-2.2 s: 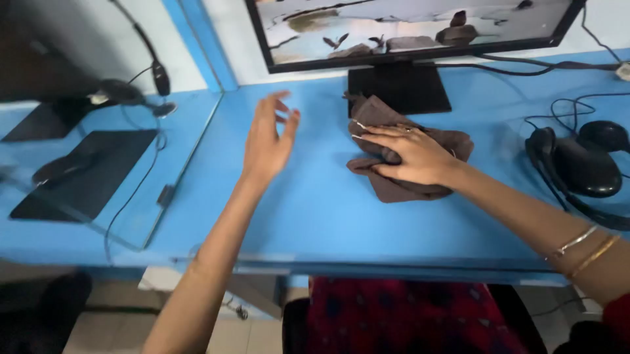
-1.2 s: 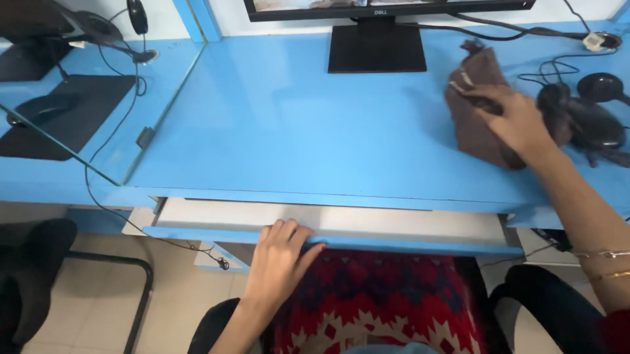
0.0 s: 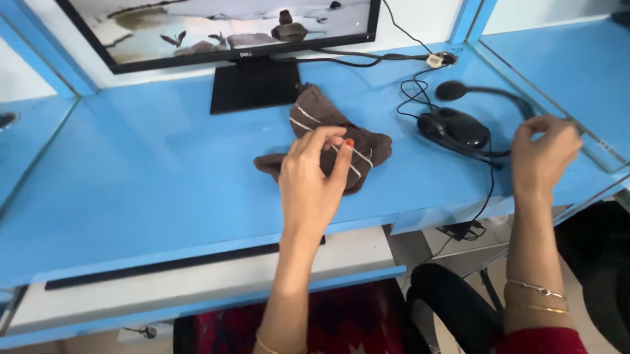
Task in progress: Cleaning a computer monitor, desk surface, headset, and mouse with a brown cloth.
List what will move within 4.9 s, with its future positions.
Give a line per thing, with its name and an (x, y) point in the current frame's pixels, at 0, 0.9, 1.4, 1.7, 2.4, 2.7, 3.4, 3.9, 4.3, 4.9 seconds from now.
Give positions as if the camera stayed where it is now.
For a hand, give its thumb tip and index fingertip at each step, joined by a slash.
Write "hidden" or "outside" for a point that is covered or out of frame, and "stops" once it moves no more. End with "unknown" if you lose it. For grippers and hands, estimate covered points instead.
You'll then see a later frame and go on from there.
black headset with microphone: (482, 120) (446, 70) (401, 103) (333, 110) (349, 57) (352, 6) (266, 28) (237, 94) (167, 91) (182, 89)
black wired mouse: (463, 128) (463, 128) (463, 128) (463, 128) (463, 128) (463, 128) (463, 128) (463, 128) (463, 128) (394, 132)
left hand: (351, 147)/(344, 137) (407, 163)/(393, 112) (384, 160)/(389, 137) (334, 138)/(347, 132) (286, 154)/(280, 119) (268, 159)/(305, 146) (378, 194)/(380, 188) (310, 163)/(310, 145) (223, 159)/(213, 152) (227, 163)/(216, 154)
right hand: (522, 133)/(522, 128) (526, 80)/(525, 65) (448, 96)/(480, 42) (416, 135)/(408, 109) (458, 107)/(451, 82) (508, 82)/(502, 63) (452, 95)/(446, 82) (399, 99)/(377, 89) (303, 220)/(290, 190) (392, 142)/(405, 90)

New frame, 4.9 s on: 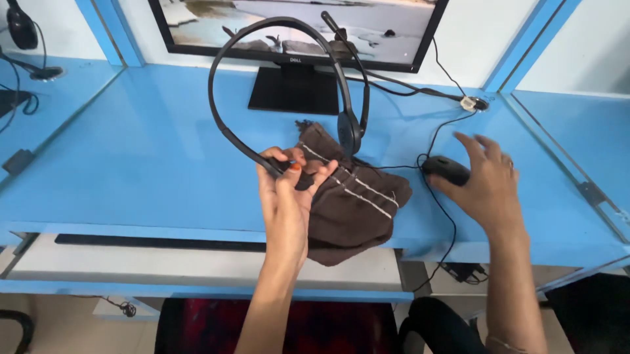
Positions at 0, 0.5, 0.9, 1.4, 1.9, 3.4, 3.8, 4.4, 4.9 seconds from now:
black headset with microphone: (290, 98) (292, 103) (337, 112) (537, 203) (334, 117) (320, 101) (304, 103) (282, 98) (370, 109)
black wired mouse: (450, 172) (543, 158) (525, 148) (420, 175) (424, 189) (390, 149) (383, 143) (500, 113) (434, 149)
left hand: (296, 170)/(289, 160) (295, 173)/(288, 162) (320, 182)/(315, 172) (457, 268)/(455, 241) (328, 181)/(325, 175) (317, 179)/(314, 173) (299, 175)/(297, 168) (287, 166)/(286, 159) (357, 183)/(357, 176)
right hand: (437, 180)/(461, 135) (533, 159)/(560, 138) (514, 145)/(525, 139) (409, 183)/(431, 158) (424, 213)/(441, 181) (443, 145)/(440, 134) (369, 157)/(362, 131) (487, 116)/(497, 103) (407, 140)/(451, 134)

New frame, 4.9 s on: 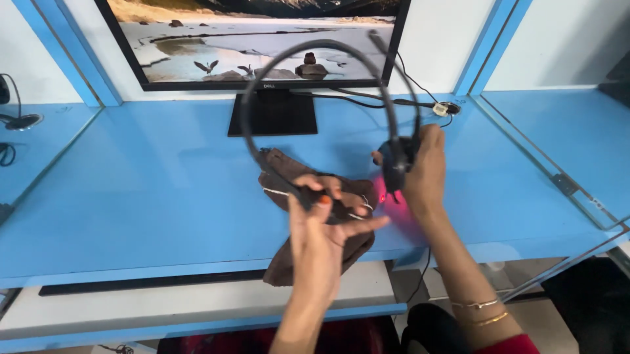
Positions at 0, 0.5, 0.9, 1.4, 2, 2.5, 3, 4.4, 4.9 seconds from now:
black headset with microphone: (330, 123) (416, 87) (320, 55) (272, 154) (256, 126) (287, 37) (310, 70) (338, 154) (338, 154)
black wired mouse: (399, 154) (403, 170) (381, 172) (381, 181) (429, 171) (471, 166) (487, 158) (479, 157) (422, 171)
left hand: (324, 195)/(324, 188) (395, 159)/(388, 142) (322, 98)/(318, 90) (238, 202)/(245, 196) (234, 168)/(242, 172) (286, 27)/(277, 29) (273, 102)/(278, 101) (453, 225)/(452, 221) (439, 216)/(442, 209)
right hand: (378, 146)/(420, 137) (401, 194)/(405, 159) (444, 167)/(432, 167) (390, 199)/(376, 164) (414, 189)/(410, 164) (463, 175)/(472, 143) (510, 145)/(517, 142) (469, 146)/(490, 130) (408, 175)/(403, 159)

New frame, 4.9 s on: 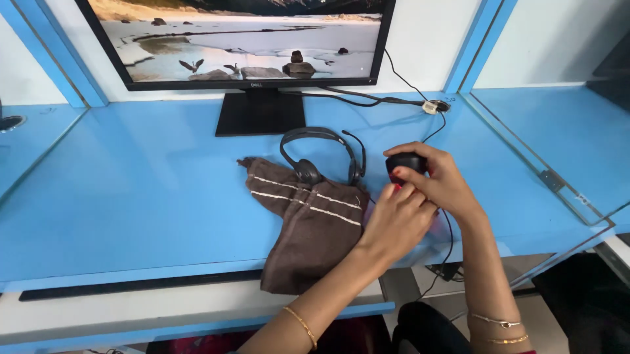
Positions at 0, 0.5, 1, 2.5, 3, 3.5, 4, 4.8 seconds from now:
brown cloth with white stripes: (307, 221) (307, 221) (307, 221) (307, 221) (301, 208) (257, 198) (229, 195) (229, 195)
black headset with microphone: (323, 155) (323, 155) (323, 155) (323, 155) (323, 155) (323, 155) (346, 172) (202, 124)
black wired mouse: (406, 167) (418, 184) (405, 198) (463, 164) (462, 170) stops
left hand: (426, 212)/(429, 205) (419, 184)/(412, 174) (388, 159)/(383, 169) (396, 164)/(386, 165) (338, 216)/(300, 173) (277, 197)/(264, 187) (363, 186)/(316, 171) (232, 186)/(217, 179)
right hand: (394, 171)/(389, 156) (411, 172)/(399, 171) (460, 187)/(455, 190) (452, 175)/(477, 149) (347, 198)/(343, 173) (404, 183)/(406, 177) (386, 178)/(380, 160) (306, 177)/(304, 155)

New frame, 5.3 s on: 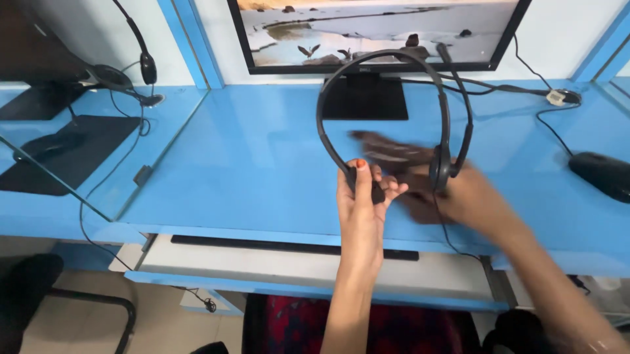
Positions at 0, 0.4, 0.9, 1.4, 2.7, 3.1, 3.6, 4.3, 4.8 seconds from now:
brown cloth with white stripes: (411, 172) (424, 173) (449, 174) (477, 184) (488, 189) (517, 174) (544, 158) (502, 179) (471, 214)
black headset with microphone: (394, 123) (419, 139) (462, 149) (428, 145) (433, 161) (448, 169) (470, 182) (434, 176) (418, 185)
left hand: (360, 163)/(371, 166) (390, 170)/(395, 167) (447, 197)/(436, 175) (444, 193)/(407, 162) (434, 185)/(428, 164) (443, 206)/(447, 173) (491, 222)/(505, 193) (428, 195)/(439, 183) (428, 192)/(431, 187)

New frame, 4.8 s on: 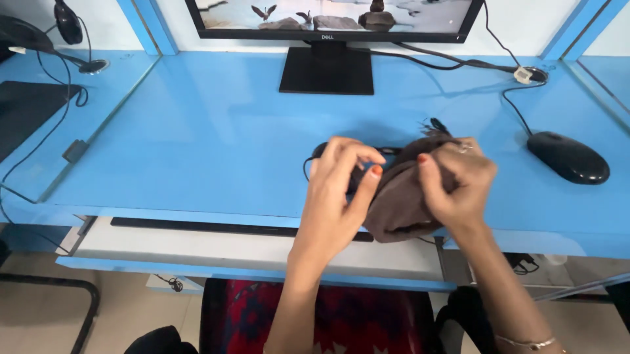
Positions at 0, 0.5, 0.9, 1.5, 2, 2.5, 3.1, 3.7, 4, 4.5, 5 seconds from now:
brown cloth with white stripes: (408, 189) (448, 179) (434, 181) (476, 121) (493, 152) (528, 140) (552, 143) (581, 109) (514, 148) (392, 203) (408, 217)
black headset with microphone: (364, 157) (388, 187) (382, 132) (419, 122) (445, 98) (388, 144) (345, 164) (306, 126) (385, 148) (368, 125) (389, 130)
left hand: (373, 165)/(377, 159) (391, 162)/(374, 188) (304, 142)/(340, 180) (368, 161)/(337, 145) (491, 225)/(455, 170) (419, 182)/(425, 197) (342, 173)/(361, 179) (275, 152)/(297, 154) (355, 166)/(377, 173) (330, 185)/(358, 184) (341, 168)/(363, 173)
right hand: (421, 159)/(432, 173) (491, 128)/(477, 163) (477, 129)/(455, 147) (498, 109)/(493, 95) (559, 116)/(545, 102) (531, 141)/(536, 135) (584, 142)/(579, 135) (490, 203)/(485, 191) (426, 169)/(417, 148) (386, 198)/(378, 182) (407, 189)/(406, 167)

